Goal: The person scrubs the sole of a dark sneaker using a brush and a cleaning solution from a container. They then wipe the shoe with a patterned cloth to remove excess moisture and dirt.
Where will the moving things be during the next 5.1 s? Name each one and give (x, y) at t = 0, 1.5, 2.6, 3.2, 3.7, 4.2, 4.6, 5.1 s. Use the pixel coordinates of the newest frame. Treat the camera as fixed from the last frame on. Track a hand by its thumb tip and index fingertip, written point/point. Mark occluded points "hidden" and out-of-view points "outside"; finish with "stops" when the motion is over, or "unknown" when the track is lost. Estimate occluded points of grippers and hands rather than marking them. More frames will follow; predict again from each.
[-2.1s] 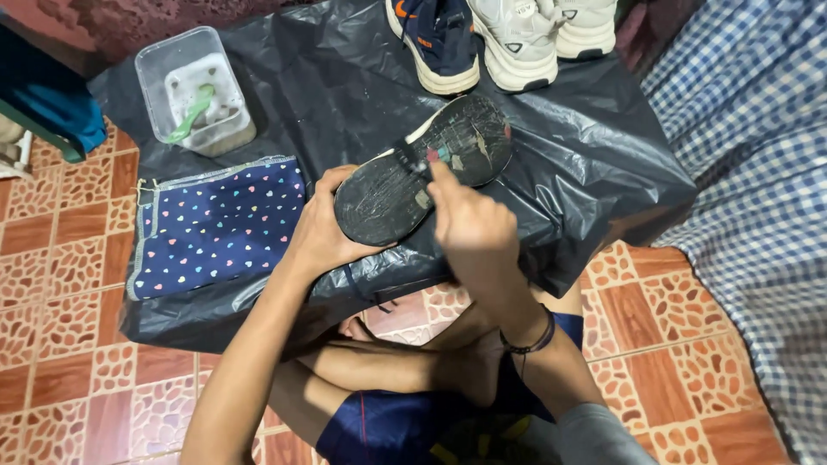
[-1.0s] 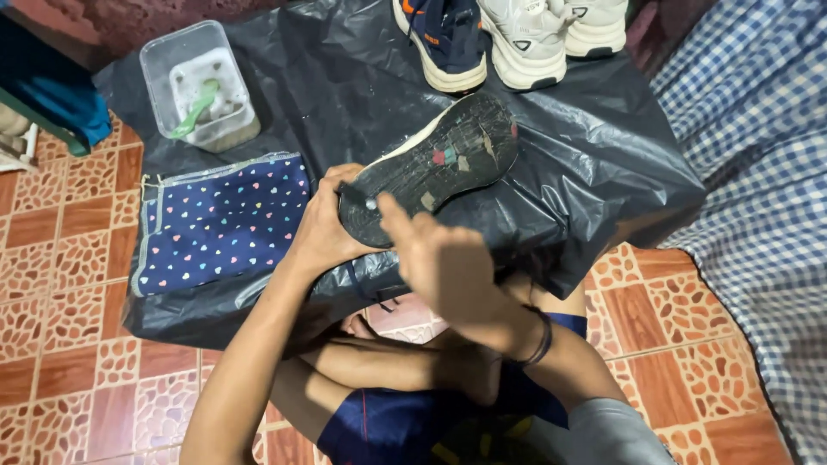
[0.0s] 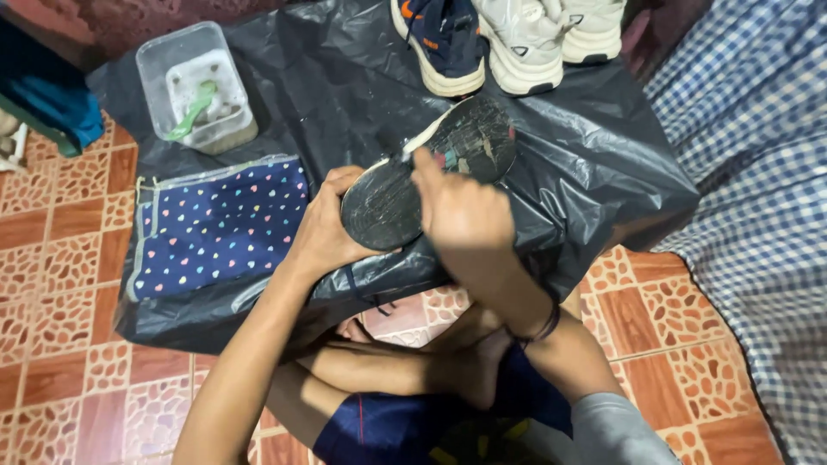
navy sneaker with orange swoosh: (426, 172) (425, 172) (423, 170) (411, 170) (443, 132) (400, 179) (404, 165) (407, 168)
black toothbrush: (406, 158) (425, 234) (445, 221) (245, 111) (220, 94) (230, 87) (242, 73) (238, 77)
left hand: (397, 245)/(360, 184) (399, 246)/(354, 183) (398, 244)/(355, 180) (394, 232)/(351, 168) (400, 222)/(357, 158) stops
right hand: (416, 177)/(419, 150) (433, 259)/(433, 244) (464, 251)/(454, 226) (285, 107)/(278, 91) (242, 70)/(245, 69) (249, 68)/(244, 67) (280, 67)/(269, 53) (292, 76)/(272, 62)

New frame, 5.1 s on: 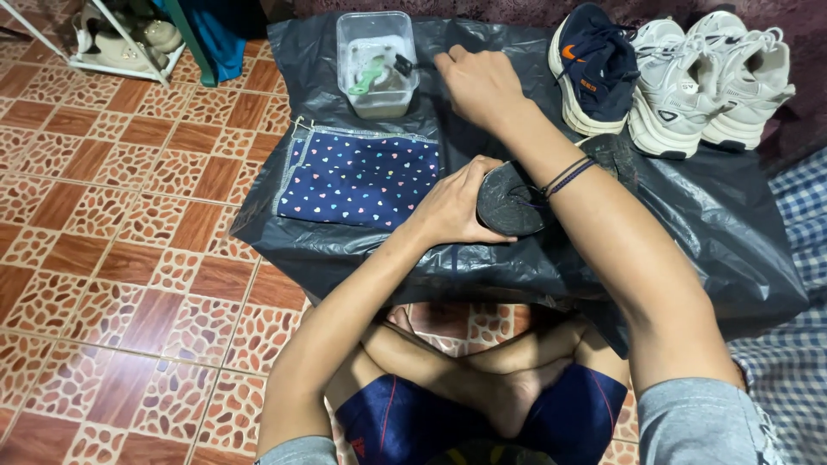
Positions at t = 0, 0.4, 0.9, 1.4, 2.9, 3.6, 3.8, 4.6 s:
navy sneaker with orange swoosh: (543, 191) (545, 191) (544, 192) (544, 191) (549, 180) (553, 180) stops
black toothbrush: (419, 67) (417, 69) (418, 75) (416, 78) (532, 169) (545, 184) (547, 165) (541, 224)
right hand: (462, 81)/(452, 64) (459, 86)/(455, 67) (462, 92)/(444, 63) (463, 97)/(450, 71) (567, 165)/(589, 170) (568, 188)/(621, 192) (580, 189)/(618, 191) (562, 230)/(594, 236)

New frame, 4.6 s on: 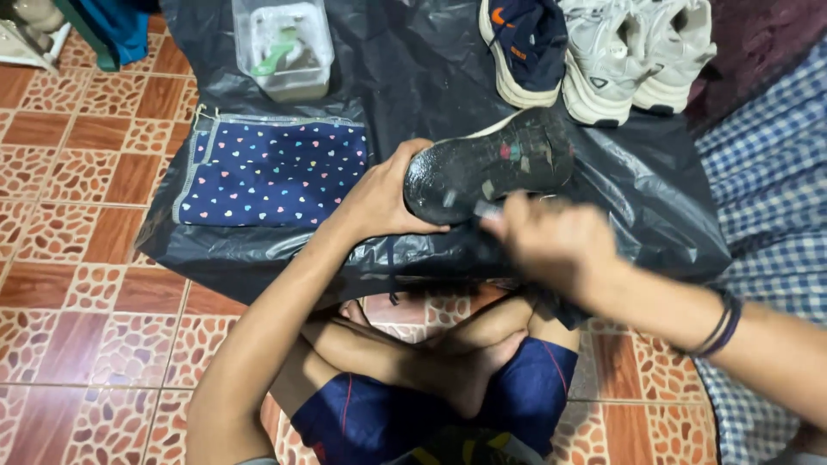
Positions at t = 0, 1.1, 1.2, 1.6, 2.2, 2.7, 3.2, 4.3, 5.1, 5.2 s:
black toothbrush: (473, 209) (496, 170) (470, 223) (489, 220) (455, 229) (445, 244) (485, 242) (453, 254) stops
left hand: (447, 233)/(431, 147) (447, 234)/(431, 149) (443, 231)/(428, 144) (445, 235)/(426, 152) (446, 237)/(427, 154) (442, 243)/(431, 159) (449, 246)/(432, 163) stops
right hand: (494, 214)/(526, 217) (527, 186)/(569, 194) (502, 229)/(539, 230) (501, 227)/(542, 227) (484, 253)/(514, 258) (461, 276)/(487, 284) (496, 272)/(511, 291) (470, 284)/(482, 296) (481, 275)/(497, 287) (472, 280)/(485, 288)

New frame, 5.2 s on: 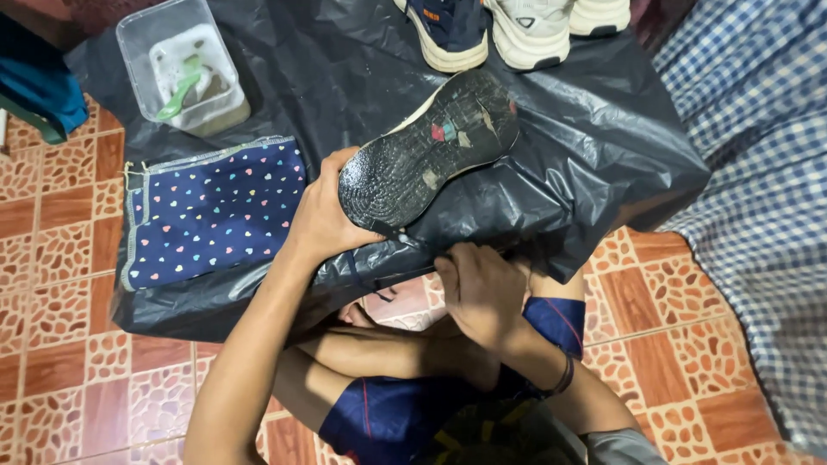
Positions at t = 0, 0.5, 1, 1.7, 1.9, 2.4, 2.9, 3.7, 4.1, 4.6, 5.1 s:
navy sneaker with orange swoosh: (429, 150) (433, 150) (432, 152) (428, 150) (427, 148) (415, 144) (410, 149) stops
black toothbrush: (411, 239) (449, 211) (424, 244) (482, 158) (394, 233) (403, 204) (448, 173) (421, 178) (405, 190) (458, 163) (469, 166)
left hand: (396, 235)/(356, 159) (402, 234)/(358, 159) (398, 235)/(359, 160) (401, 231)/(351, 150) (397, 232)/(347, 145) (382, 205)/(323, 127) (373, 196)/(322, 129) (367, 191)/(321, 136) (365, 188)/(319, 137) (370, 193)/(322, 138) (372, 196)/(322, 141)
right hand: (433, 261)/(452, 264) (460, 246)/(472, 260) (437, 268)/(446, 284) (483, 195)/(496, 216) (425, 265)/(440, 277) (427, 235)/(437, 233) (463, 202)/(481, 219) (440, 210)/(460, 225) (425, 226)/(448, 235) (472, 198)/(494, 218) (481, 197)/(502, 218)

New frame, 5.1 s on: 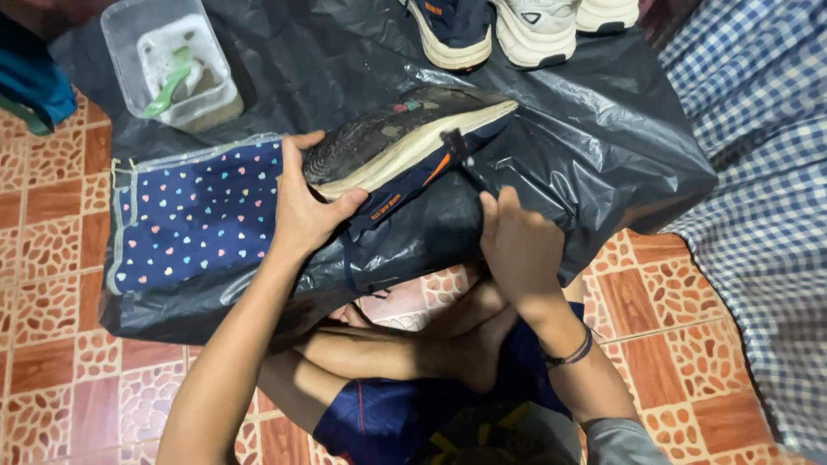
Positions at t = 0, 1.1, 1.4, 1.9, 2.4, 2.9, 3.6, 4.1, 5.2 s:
navy sneaker with orange swoosh: (407, 150) (405, 147) (405, 149) (406, 144) (406, 146) (408, 146) (409, 149) (408, 148) (438, 120)
black toothbrush: (470, 164) (456, 162) (466, 160) (441, 192) (442, 189) (454, 173) (451, 155) (401, 196) (164, 100)
left hand: (368, 195)/(317, 137) (366, 193)/(318, 135) (369, 197)/(319, 140) (369, 193)/(318, 131) (366, 194)/(317, 135) (368, 191)/(319, 133) (369, 193)/(320, 135) (367, 190)/(320, 132) (383, 202)/(356, 128)
right hand: (481, 197)/(503, 218) (470, 195)/(493, 213) (478, 195)/(498, 217) (454, 215)/(479, 241) (460, 218)/(484, 236) (469, 207)/(488, 226) (463, 189)/(473, 208) (420, 228)/(443, 240) (280, 107)/(283, 79)

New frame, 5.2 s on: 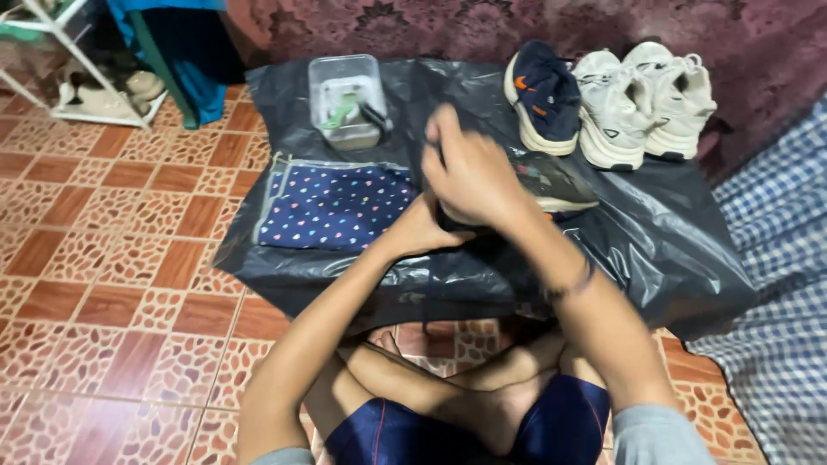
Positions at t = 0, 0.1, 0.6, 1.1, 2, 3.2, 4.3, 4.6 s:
navy sneaker with orange swoosh: (527, 194) (523, 191) (533, 211) (536, 225) (537, 229) (556, 220) (502, 224) (553, 194)
black toothbrush: (394, 129) (373, 103) (357, 118) hidden hidden (390, 125) stops
blue heart-patterned cloth: (339, 204) (339, 204) (339, 204) (339, 204) (429, 119) (504, 267) (613, 220) (528, 239)
left hand: (468, 243)/(462, 185) (466, 242)/(459, 171) (476, 241)/(445, 240) (458, 248)/(449, 228) (453, 258)/(474, 217) (446, 257)/(462, 231) (469, 260)/(472, 212) (440, 248)/(447, 215)
right hand: (431, 154)/(439, 138) (410, 125)/(407, 95) (382, 122)/(379, 120) (356, 107)/(351, 97) (457, 73)/(465, 65) (416, 319)/(429, 268) (557, 223)/(581, 182) (473, 269)/(473, 239)

